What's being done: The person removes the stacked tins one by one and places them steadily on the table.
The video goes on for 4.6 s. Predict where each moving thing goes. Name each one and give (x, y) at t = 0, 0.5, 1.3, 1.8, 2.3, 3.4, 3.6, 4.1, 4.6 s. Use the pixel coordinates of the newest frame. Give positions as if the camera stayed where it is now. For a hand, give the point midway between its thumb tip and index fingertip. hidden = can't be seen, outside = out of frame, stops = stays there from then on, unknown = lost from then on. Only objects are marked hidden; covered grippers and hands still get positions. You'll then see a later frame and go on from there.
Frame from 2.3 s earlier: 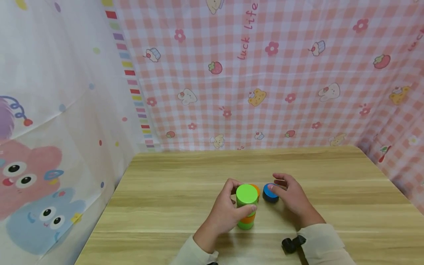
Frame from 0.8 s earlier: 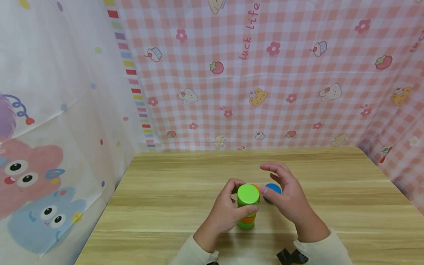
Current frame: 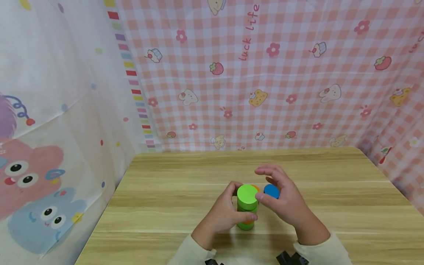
green round tin: (248, 197) (248, 197) (248, 197) (249, 196) (252, 195) (257, 192) (259, 191) (264, 188) (267, 187)
right hand: (253, 180) (246, 187) (242, 193) (244, 192) (246, 190) (250, 188) (253, 186) (258, 184) (261, 182)

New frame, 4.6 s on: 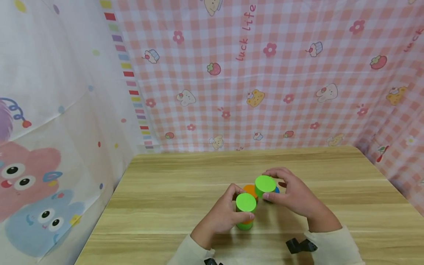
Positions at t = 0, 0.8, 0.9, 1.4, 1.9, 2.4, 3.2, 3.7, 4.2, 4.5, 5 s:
green round tin: (265, 186) (269, 184) (271, 183) (273, 183) (275, 183) (277, 182) (281, 183) (282, 184) (286, 184) (288, 184) (290, 184)
right hand: (259, 182) (264, 180) (265, 179) (267, 178) (269, 178) (271, 177) (274, 178) (276, 179) (278, 179) (280, 179) (282, 179)

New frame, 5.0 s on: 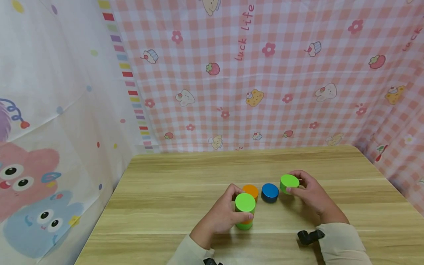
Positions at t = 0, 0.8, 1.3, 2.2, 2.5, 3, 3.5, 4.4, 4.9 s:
right hand: (282, 178) (283, 179) (284, 181) (282, 186) (283, 187) (284, 186) (287, 170) (268, 173) (257, 181)

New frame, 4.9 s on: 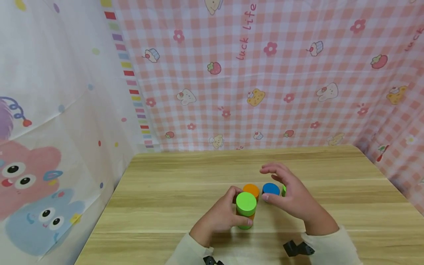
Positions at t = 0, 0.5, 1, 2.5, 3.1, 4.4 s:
green round tin: (246, 203) (246, 203) (246, 203) (246, 204) (253, 198) (267, 189)
right hand: (258, 180) (251, 187) (246, 193) (240, 201) (246, 195) (261, 185)

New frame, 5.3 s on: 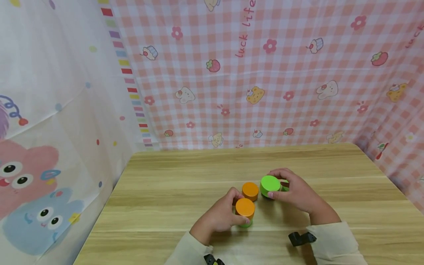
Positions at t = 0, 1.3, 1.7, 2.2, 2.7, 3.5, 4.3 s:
green round tin: (270, 185) (276, 183) (279, 182) (284, 179) (287, 179) (292, 179) (299, 180)
right hand: (263, 181) (270, 179) (273, 177) (277, 174) (280, 175) (284, 175) (290, 174)

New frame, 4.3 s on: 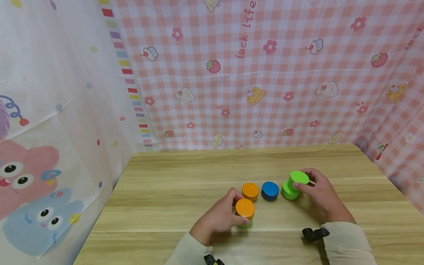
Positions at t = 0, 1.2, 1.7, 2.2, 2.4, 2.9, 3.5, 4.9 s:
green round tin: (299, 180) (309, 181) (311, 182) (312, 184) (312, 185) (312, 188) stops
right hand: (290, 175) (301, 176) (303, 178) (303, 180) (303, 181) (304, 183) (303, 185) (303, 165)

